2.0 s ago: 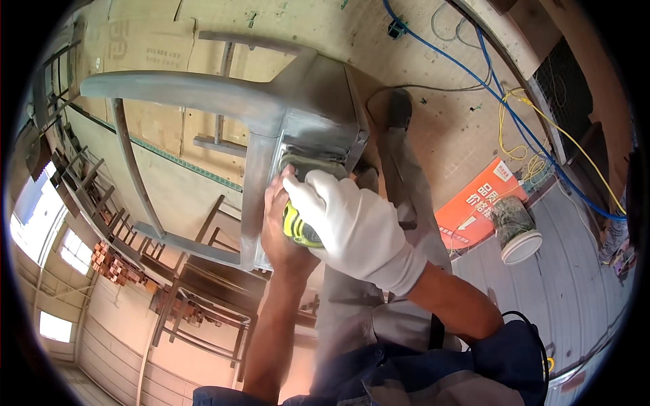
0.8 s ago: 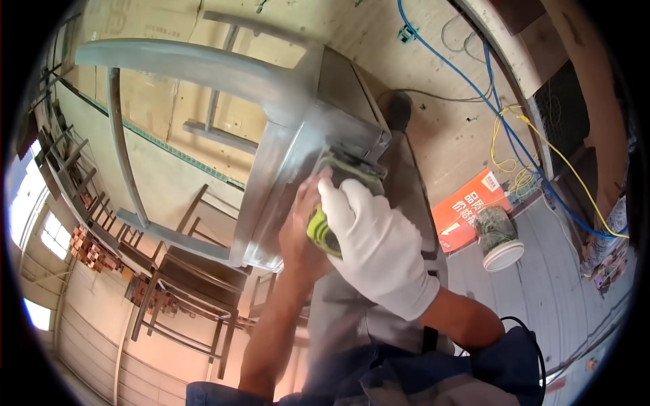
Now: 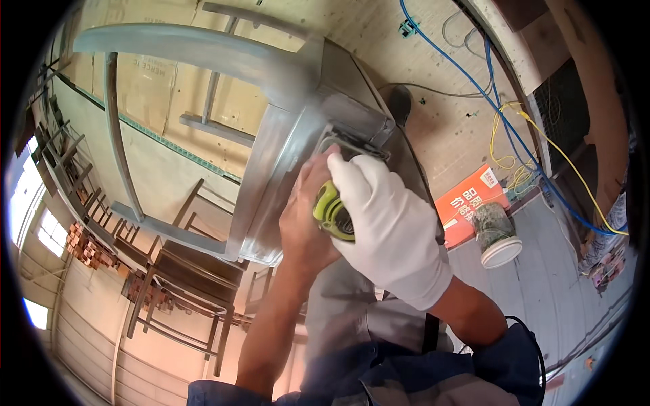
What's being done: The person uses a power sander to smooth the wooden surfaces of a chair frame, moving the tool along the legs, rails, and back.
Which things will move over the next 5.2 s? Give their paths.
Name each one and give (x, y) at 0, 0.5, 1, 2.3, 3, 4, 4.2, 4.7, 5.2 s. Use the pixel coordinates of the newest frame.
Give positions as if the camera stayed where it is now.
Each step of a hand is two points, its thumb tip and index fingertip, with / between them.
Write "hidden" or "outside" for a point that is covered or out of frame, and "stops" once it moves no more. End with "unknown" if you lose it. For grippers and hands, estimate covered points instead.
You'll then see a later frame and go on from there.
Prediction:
yellow-green and black power sander: (343, 188) (322, 210) (313, 217) (330, 155) (316, 169) (279, 237) (267, 253) (259, 268) (277, 235)
left hand: (369, 212)/(329, 158) (349, 228)/(310, 191) (357, 236)/(311, 227) (509, 172)/(497, 169) (509, 162)/(497, 158) (473, 170)/(457, 166) (461, 189)/(448, 184) (358, 233)/(345, 228) (324, 223)/(274, 232)
right hand: (343, 225)/(336, 159) (323, 235)/(309, 190) (320, 245)/(288, 233) (357, 138)/(281, 173) (339, 156)/(267, 187) (292, 226)/(263, 249) (278, 243)/(253, 263) (265, 261)/(246, 277) (290, 233)/(264, 249)

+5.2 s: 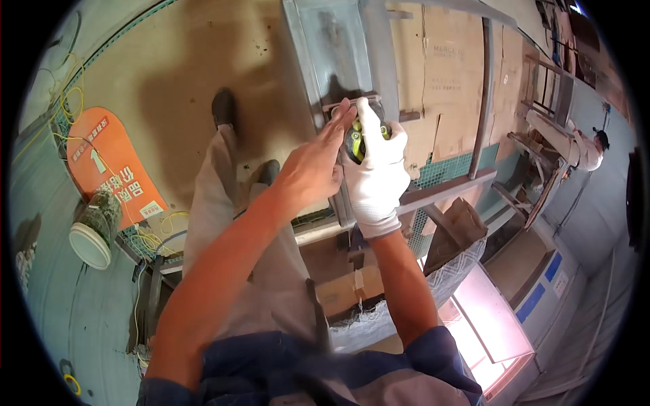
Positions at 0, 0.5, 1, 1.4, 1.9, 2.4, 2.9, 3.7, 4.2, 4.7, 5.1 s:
yellow-green and black power sander: (362, 133) (364, 173) (348, 43) (359, 131) (380, 218) (347, 188) (332, 166) (343, 189) (341, 218) (350, 194) (344, 181)
left hand: (329, 168)/(352, 107) (351, 204)/(360, 153) (326, 90)/(339, 23) (331, 171)/(347, 108) (372, 241)/(372, 202) (343, 198)/(358, 172) (323, 194)/(331, 150) (329, 214)/(338, 164) (334, 235)/(341, 199) (339, 216)/(353, 172) (336, 205)/(342, 147)
right hand: (353, 145)/(365, 103) (356, 191)/(366, 157) (339, 59)/(348, 6) (347, 153)/(357, 109) (379, 234)/(368, 213) (340, 206)/(363, 173) (334, 180)/(344, 152) (346, 204)/(360, 180) (342, 233)/(351, 209) (354, 206)/(364, 184) (350, 188)/(360, 167)

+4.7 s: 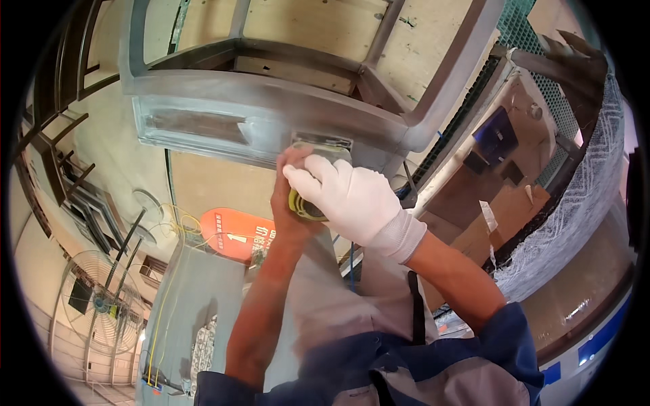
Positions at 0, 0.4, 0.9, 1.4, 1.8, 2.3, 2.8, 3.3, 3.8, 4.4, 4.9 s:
yellow-green and black power sander: (314, 182) (284, 184) (221, 161) (184, 165) (158, 148) (154, 163) (163, 157) (205, 176) (258, 180) (341, 210) (369, 158)
left hand: (341, 201)/(306, 153) (316, 200)/(269, 149) (257, 182)/(215, 136) (215, 178)/(181, 138) (187, 160)/(163, 121) (181, 174)/(154, 136) (192, 174)/(166, 133) (237, 194)/(199, 145) (285, 202)/(248, 149) (361, 224)/(335, 181) (384, 229)/(355, 181)
right hand: (321, 194)/(300, 172) (284, 192)/(264, 172) (222, 174)/(203, 152) (179, 169)/(162, 153) (158, 154)/(144, 138) (152, 167)/(136, 149) (160, 167)/(147, 149) (203, 186)/(181, 159) (264, 199)/(236, 167) (350, 230)/(330, 192) (381, 174)/(376, 140)

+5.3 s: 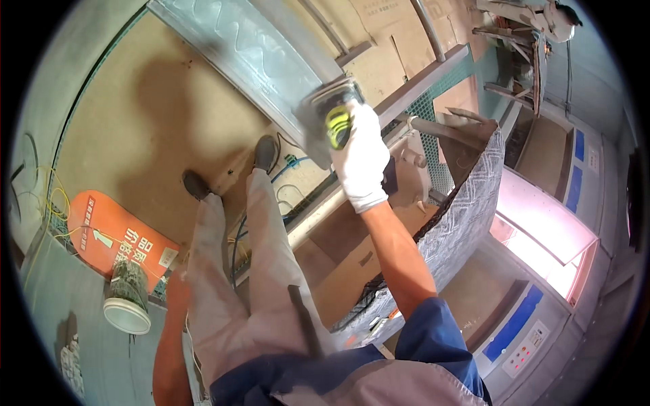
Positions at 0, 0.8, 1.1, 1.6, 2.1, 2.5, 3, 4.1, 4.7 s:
yellow-green and black power sander: (337, 116) (323, 117) (318, 94) (306, 95) (299, 74) (284, 45) (264, 40) outside outside
left hand: (187, 276)/(187, 266) (202, 273)/(202, 262) (183, 282)/(183, 273) (185, 269)/(186, 263) (190, 272)/(192, 263) (189, 269)/(191, 261) (193, 250)/(194, 243) (173, 237)/(174, 228) (133, 214)/(137, 200)
right hand: (336, 134)/(351, 102) (328, 133)/(334, 101) (325, 109)/(328, 76) (309, 108)/(316, 72) (303, 94)/(309, 56) (296, 66)/(294, 24) (272, 61)/(272, 16) (220, 8)/outside (214, 7)/outside

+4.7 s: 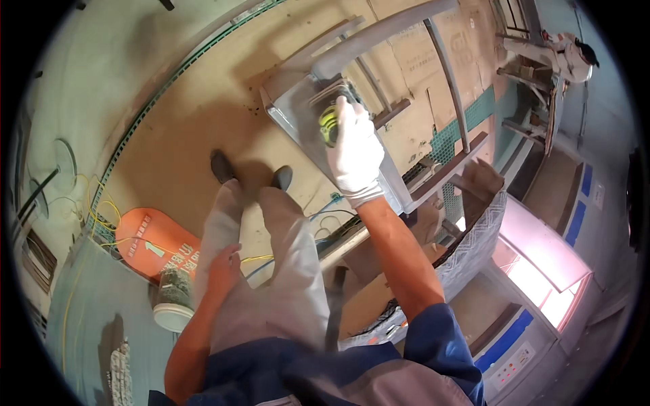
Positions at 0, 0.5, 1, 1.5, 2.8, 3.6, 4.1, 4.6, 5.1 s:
yellow-green and black power sander: (332, 117) (307, 164) (299, 154) (306, 147) (322, 164) (310, 141) (326, 176) (337, 176) (341, 190)
left hand: (238, 257)/(238, 245) (311, 182)/(315, 139) (307, 179)/(292, 133) (313, 173)/(309, 128) (334, 184)/(319, 144) (320, 167)/(313, 122) (332, 187)/(328, 152) (340, 198)/(339, 152) (342, 213)/(339, 165)
right hand: (335, 139)/(343, 105) (314, 178)/(310, 142) (310, 160)/(303, 133) (313, 151)/(309, 123) (330, 170)/(320, 146) (316, 150)/(311, 122) (331, 192)/(328, 157) (342, 181)/(344, 157) (349, 194)/(352, 176)

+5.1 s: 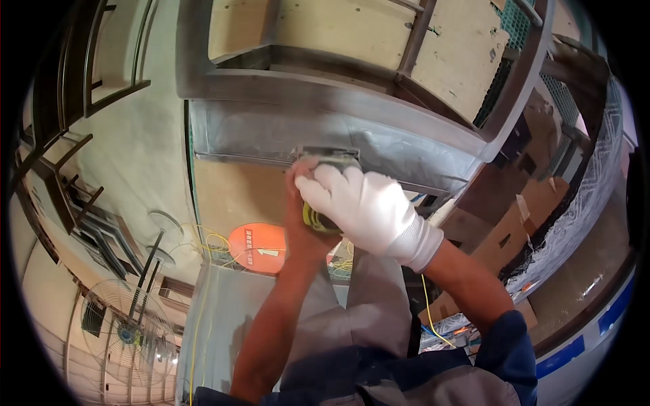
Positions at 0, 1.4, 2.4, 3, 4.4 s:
yellow-green and black power sander: (324, 194) (316, 194) (396, 196) (437, 192) (448, 182)
left hand: (357, 212)/(309, 158) (351, 209)/(306, 158) (413, 218)/(386, 167) (443, 215)/(431, 169) (279, 183)/(270, 152)
right hand: (335, 197)/(315, 177) (323, 197)/(309, 177) (404, 205)/(398, 186) (444, 202)/(438, 182) (457, 196)/(454, 175)

